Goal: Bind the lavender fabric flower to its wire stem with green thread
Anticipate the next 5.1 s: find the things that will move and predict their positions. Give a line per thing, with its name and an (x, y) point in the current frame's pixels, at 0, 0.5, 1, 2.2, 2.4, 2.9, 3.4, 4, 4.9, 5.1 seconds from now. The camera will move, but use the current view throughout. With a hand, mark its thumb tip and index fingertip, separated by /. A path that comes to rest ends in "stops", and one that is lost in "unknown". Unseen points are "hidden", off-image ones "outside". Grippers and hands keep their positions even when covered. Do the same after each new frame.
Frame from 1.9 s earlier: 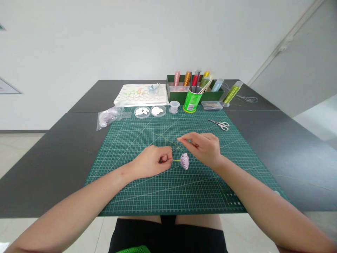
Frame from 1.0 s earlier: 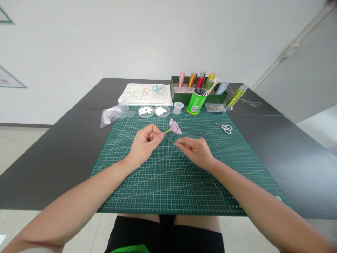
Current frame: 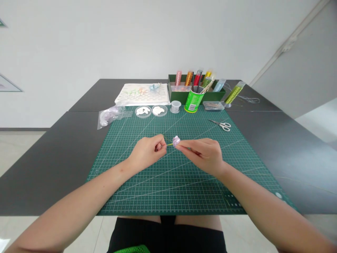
lavender fabric flower on wire stem: (176, 141) (190, 164) (189, 156) (173, 135) (179, 146) (192, 164) (185, 146) (168, 124) (185, 157) (190, 165)
green binding thread: (171, 146) (178, 150) (175, 148) (170, 142) (173, 144) (178, 150) (173, 146) (165, 142) (176, 151) (178, 150)
left hand: (163, 147)/(162, 151) (171, 163)/(169, 167) (169, 158)/(166, 162) (161, 141)/(159, 144) (164, 150)/(163, 153) (171, 163)/(170, 168) (166, 150)/(165, 156) (158, 132)/(153, 139) (168, 159)/(167, 163) (171, 165)/(170, 169)
right hand: (178, 146)/(176, 149) (181, 135)/(180, 140) (177, 140)/(178, 144) (179, 145)/(176, 148) (183, 142)/(179, 144) (181, 136)/(180, 140) (177, 144)/(179, 150) (174, 154)/(170, 154) (181, 144)/(175, 147) (179, 137)/(176, 140)

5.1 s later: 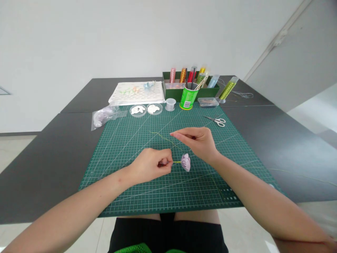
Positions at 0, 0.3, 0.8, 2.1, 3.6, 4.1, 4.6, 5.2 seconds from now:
lavender fabric flower on wire stem: (185, 162) (188, 159) (183, 149) (177, 136) (170, 130) (171, 131) (172, 133) (173, 130)
green binding thread: (172, 148) (172, 147) (169, 143) hidden (171, 145) (168, 145) (197, 147) (174, 151)
left hand: (167, 163)/(166, 167) (168, 163)/(166, 167) (166, 154)/(162, 159) (163, 143)/(163, 147) (160, 137)/(157, 142) (161, 137)/(157, 143) (164, 139)/(161, 146) (166, 144)/(169, 136)

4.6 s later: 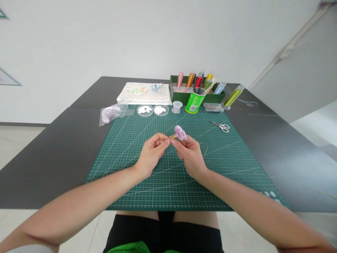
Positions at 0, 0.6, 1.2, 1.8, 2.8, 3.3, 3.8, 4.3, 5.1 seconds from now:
lavender fabric flower on wire stem: (180, 134) (181, 131) (182, 131) (176, 134) (192, 151) (176, 128) (176, 133) (190, 159) (181, 131)
green binding thread: (204, 149) (181, 151) (176, 146) (170, 146) (176, 145) (170, 146) (174, 149) (186, 145) (171, 143)
left hand: (173, 139)/(169, 146) (174, 144)/(177, 137) (172, 140)/(171, 145) (164, 139)/(163, 144) (173, 153)/(173, 159) (161, 135)/(160, 141) (163, 138)/(162, 143) (172, 159)/(172, 163) (168, 138)/(168, 143)
right hand: (170, 140)/(171, 139) (175, 139)/(186, 150) (174, 139)/(172, 141) (174, 153)/(172, 156) (175, 140)/(173, 140) (172, 156)/(168, 157) (181, 165)/(174, 166) (183, 136)/(180, 135) (174, 149)/(170, 149)

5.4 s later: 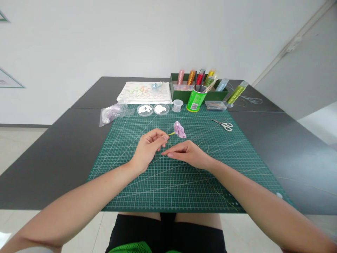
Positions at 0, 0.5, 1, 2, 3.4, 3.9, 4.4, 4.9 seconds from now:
lavender fabric flower on wire stem: (179, 130) (172, 123) (172, 123) (184, 131) (182, 139) (196, 154) (184, 133) (184, 131)
green binding thread: (170, 145) (175, 150) (176, 152) (177, 149) (177, 150) (181, 145) (175, 148) (172, 147)
left hand: (168, 136)/(167, 142) (166, 132)/(163, 135) (169, 133)/(167, 136) (177, 144)/(177, 144) (169, 145)/(169, 149) (178, 155)/(178, 157) (167, 139)/(169, 142) (168, 139)/(169, 144)
right hand: (167, 156)/(162, 156) (190, 122)/(186, 137) (185, 130)/(181, 127) (174, 137)/(176, 141) (181, 144)/(177, 144) (179, 135)/(176, 135) (174, 144)/(175, 148) (171, 156)/(169, 158)

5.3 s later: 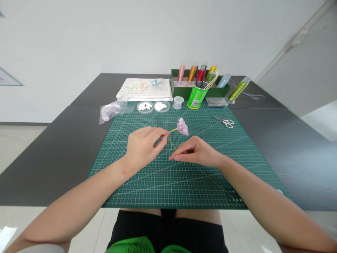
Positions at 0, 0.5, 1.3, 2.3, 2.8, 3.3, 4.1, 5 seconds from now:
lavender fabric flower on wire stem: (182, 127) (182, 135) (176, 127) (188, 138) (182, 127) (178, 124) (179, 124) (181, 129)
green binding thread: (172, 145) (176, 148) (172, 144) (183, 150) (176, 145) (177, 150) (176, 149) (180, 147)
left hand: (165, 133)/(166, 136) (167, 139)/(168, 143) (164, 132)/(164, 136) (174, 143)/(173, 146) (172, 136)/(170, 139) (171, 134)/(169, 138) (172, 134)/(169, 138) (173, 136)/(176, 142)
right hand: (173, 161)/(169, 161) (183, 154)/(180, 158) (179, 154)/(177, 155) (190, 119)/(179, 140) (180, 134)/(169, 150) (185, 126)/(185, 132) (179, 138)/(171, 137) (176, 137)/(176, 138)

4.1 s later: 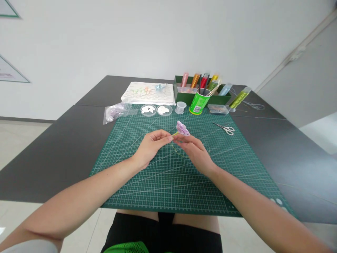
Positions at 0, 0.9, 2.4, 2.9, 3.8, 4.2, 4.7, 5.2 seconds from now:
lavender fabric flower on wire stem: (182, 129) (184, 133) (186, 131) (188, 128) (176, 125) (175, 125) (189, 154) (197, 157)
green binding thread: (178, 152) (181, 151) (185, 155) (186, 154) (172, 148) (169, 144) (186, 144) (182, 145)
left hand: (175, 137)/(172, 141) (175, 140)/(178, 145) (177, 146)/(181, 148) (180, 152)/(180, 146) (166, 135)/(169, 140) (162, 132)/(164, 135) (175, 152)/(174, 155) (178, 157)/(179, 157)
right hand: (181, 142)/(174, 140) (178, 140)/(178, 142) (180, 139)/(178, 139) (182, 136)/(183, 137) (175, 145)/(170, 146) (176, 156)/(168, 158) (189, 134)/(183, 135) (182, 134)/(179, 135)

